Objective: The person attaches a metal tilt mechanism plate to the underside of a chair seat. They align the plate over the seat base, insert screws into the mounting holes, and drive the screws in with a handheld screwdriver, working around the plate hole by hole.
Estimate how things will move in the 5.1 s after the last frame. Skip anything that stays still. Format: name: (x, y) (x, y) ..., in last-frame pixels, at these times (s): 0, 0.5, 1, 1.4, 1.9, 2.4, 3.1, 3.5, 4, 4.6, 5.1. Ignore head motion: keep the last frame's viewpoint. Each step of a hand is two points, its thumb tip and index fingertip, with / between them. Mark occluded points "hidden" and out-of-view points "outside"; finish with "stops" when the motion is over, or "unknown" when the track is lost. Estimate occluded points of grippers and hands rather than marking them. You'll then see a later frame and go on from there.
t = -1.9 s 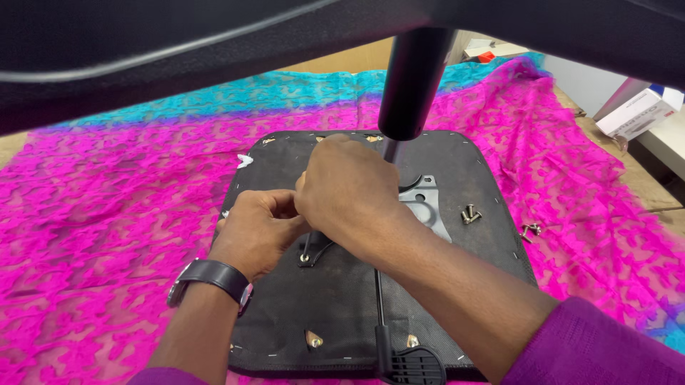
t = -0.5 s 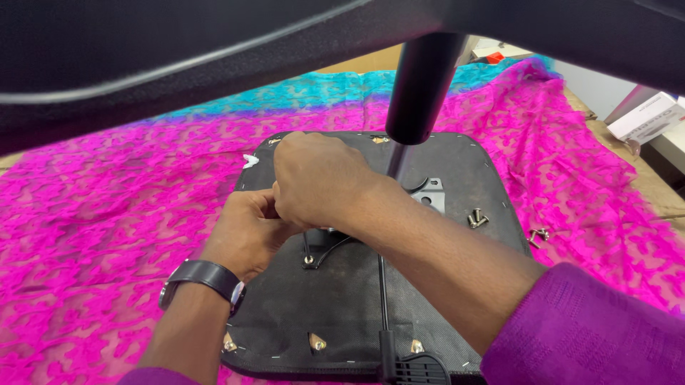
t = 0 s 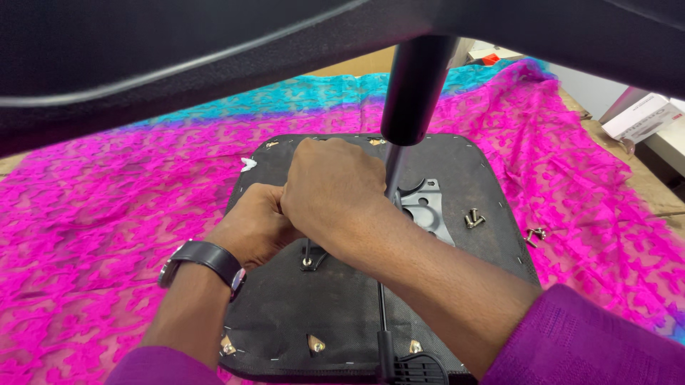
black-handled screwdriver: (308, 240) (302, 208) (301, 207) (303, 218) (310, 243) (306, 221) (298, 213) (302, 219) (308, 227) (301, 203) (303, 220)
left hand: (327, 222)/(327, 220) (314, 226)/(315, 214) (318, 224)/(304, 213) (314, 224)/(311, 218) (327, 233)/(320, 230) (324, 226)/(319, 221) (318, 225)/(300, 219) (314, 226)/(316, 215) (334, 232)/(323, 222) (316, 229)/(300, 217) (314, 222)/(316, 213)
right hand: (292, 187)/(318, 190) (295, 202)/(309, 180) (302, 194)/(328, 198) (296, 191)/(327, 204) (305, 194)/(331, 204) (293, 194)/(326, 182) (308, 202)/(326, 208) (303, 192)/(321, 209) (314, 197)/(337, 200) (326, 213)/(316, 192) (303, 199)/(326, 209)

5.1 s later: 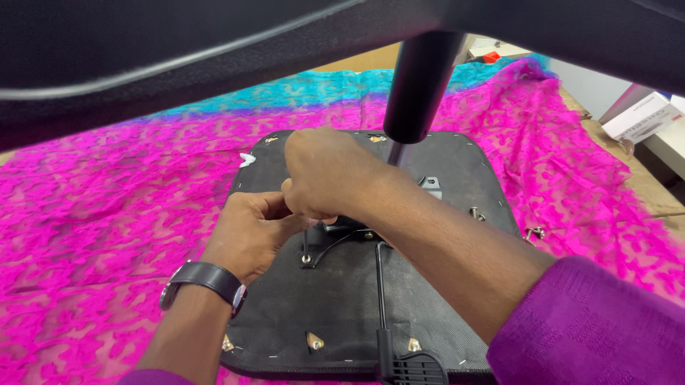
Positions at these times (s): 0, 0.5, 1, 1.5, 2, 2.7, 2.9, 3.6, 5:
black-handled screwdriver: (303, 217) (311, 228) (297, 198) (306, 206) (292, 197) (298, 202) (297, 203) (292, 208) (290, 200)
left hand: (314, 220)/(315, 210) (322, 227)/(325, 217) (311, 228)/(313, 210) (322, 223)/(299, 214) (308, 216)/(311, 205) (300, 218)/(307, 202) (302, 221)/(298, 214) (307, 225)/(312, 210) (311, 215)/(287, 213)
right hand: (303, 196)/(325, 206) (319, 200)/(332, 202) (300, 206)/(314, 187) (267, 182)/(318, 174) (278, 192)/(265, 160) (295, 161)/(276, 156) (281, 156)/(272, 154) (287, 168)/(277, 167) (256, 164)/(260, 151)

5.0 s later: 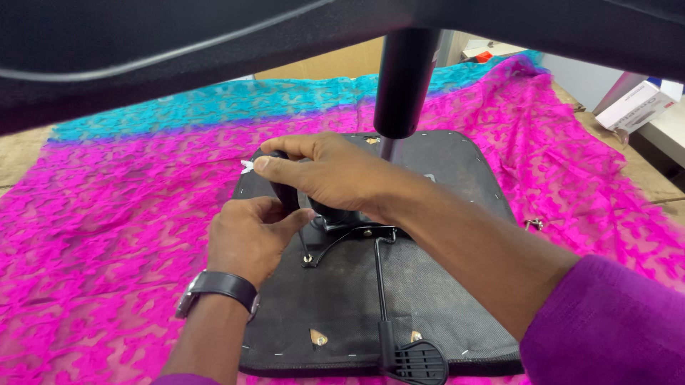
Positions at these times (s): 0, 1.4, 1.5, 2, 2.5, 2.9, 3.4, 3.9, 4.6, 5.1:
black-handled screwdriver: (289, 200) (292, 201) (289, 199) (291, 202) (292, 201) (287, 206) (292, 199) (286, 207) (299, 227) (287, 218)
left hand: (310, 214)/(287, 213) (307, 217)/(295, 211) (305, 217)/(291, 219) (296, 226)/(304, 212) (312, 221)/(281, 224) (291, 234)/(295, 219) (307, 215)/(289, 208) (301, 219)/(290, 214) (314, 223)/(309, 215) (299, 227)/(296, 210)
right hand: (253, 164)/(257, 153) (251, 174)/(295, 182) (263, 177)/(291, 177) (289, 190)/(261, 165) (260, 175)/(285, 182) (261, 187)/(247, 168) (256, 173)/(283, 172) (270, 202)/(277, 174) (261, 198)/(305, 169) (264, 196)/(283, 177)

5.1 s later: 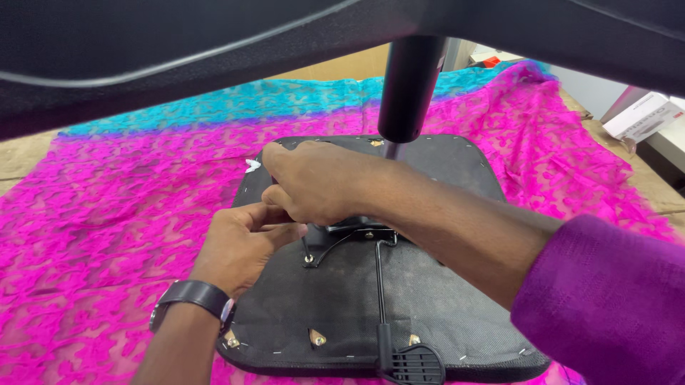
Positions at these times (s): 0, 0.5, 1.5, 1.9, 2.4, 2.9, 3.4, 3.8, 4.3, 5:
black-handled screwdriver: (291, 218) (297, 210) (296, 201) (297, 203) (295, 198) (291, 204) (294, 201) (291, 201) (302, 203) (293, 201)
left hand: (303, 228)/(300, 211) (309, 238)/(313, 228) (303, 222)/(299, 202) (317, 221)/(290, 219) (305, 217)/(299, 205) (317, 220)/(280, 221) (311, 222)/(315, 205) (321, 219)/(285, 228) (307, 226)/(306, 204) (323, 219)/(283, 223)
right hand: (270, 196)/(289, 178) (293, 225)/(282, 219) (290, 186)/(274, 156) (271, 184)/(282, 170) (281, 178)/(279, 150) (258, 175)/(293, 200) (298, 165)/(279, 164) (266, 162)/(282, 198) (298, 153)/(280, 166) (262, 169)/(287, 178)

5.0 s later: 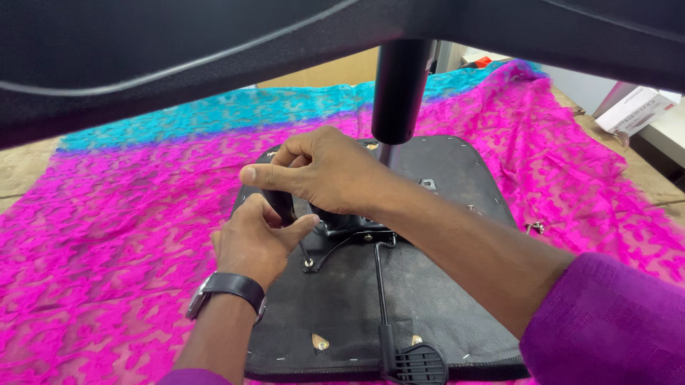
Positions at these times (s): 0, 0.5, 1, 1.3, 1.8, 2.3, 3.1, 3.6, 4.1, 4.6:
black-handled screwdriver: (285, 207) (291, 208) (295, 206) (298, 202) (292, 209) (295, 203) (303, 209) (306, 209) (303, 207) (312, 215)
left hand: (317, 223)/(276, 229) (304, 230)/(306, 214) (316, 226)/(305, 203) (309, 227)/(307, 211) (321, 237)/(282, 229) (308, 263)/(303, 260) (310, 264)/(302, 263) (314, 260)/(301, 261) (305, 268)/(308, 263) (312, 261)/(303, 262)
right hand: (251, 177)/(278, 184) (283, 161)/(261, 169) (276, 173)/(272, 162) (302, 159)/(280, 164) (263, 176)/(269, 177) (275, 182)/(287, 168) (274, 183)/(307, 168) (288, 198)/(307, 171) (322, 193)/(293, 174) (296, 178)/(320, 181)

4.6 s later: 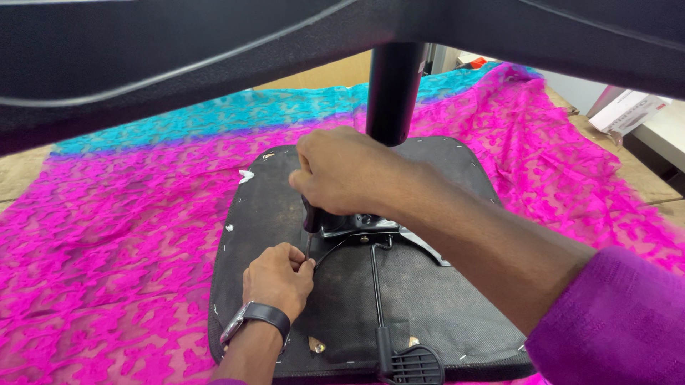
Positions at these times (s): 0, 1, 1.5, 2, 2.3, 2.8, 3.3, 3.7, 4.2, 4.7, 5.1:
black-handled screwdriver: (311, 217) (309, 218) (312, 211) (297, 208) (311, 214) (303, 213) (307, 218) (303, 215) (307, 211) stops
right hand: (295, 180)/(319, 183) (317, 201)/(302, 184) (286, 169)/(344, 193) (299, 187)/(278, 164) (292, 173)/(333, 193) (288, 196)/(296, 177) (311, 209)/(298, 179) (282, 190)/(321, 196) (329, 207)/(305, 183) (295, 171)/(334, 175) (328, 199)/(311, 179)

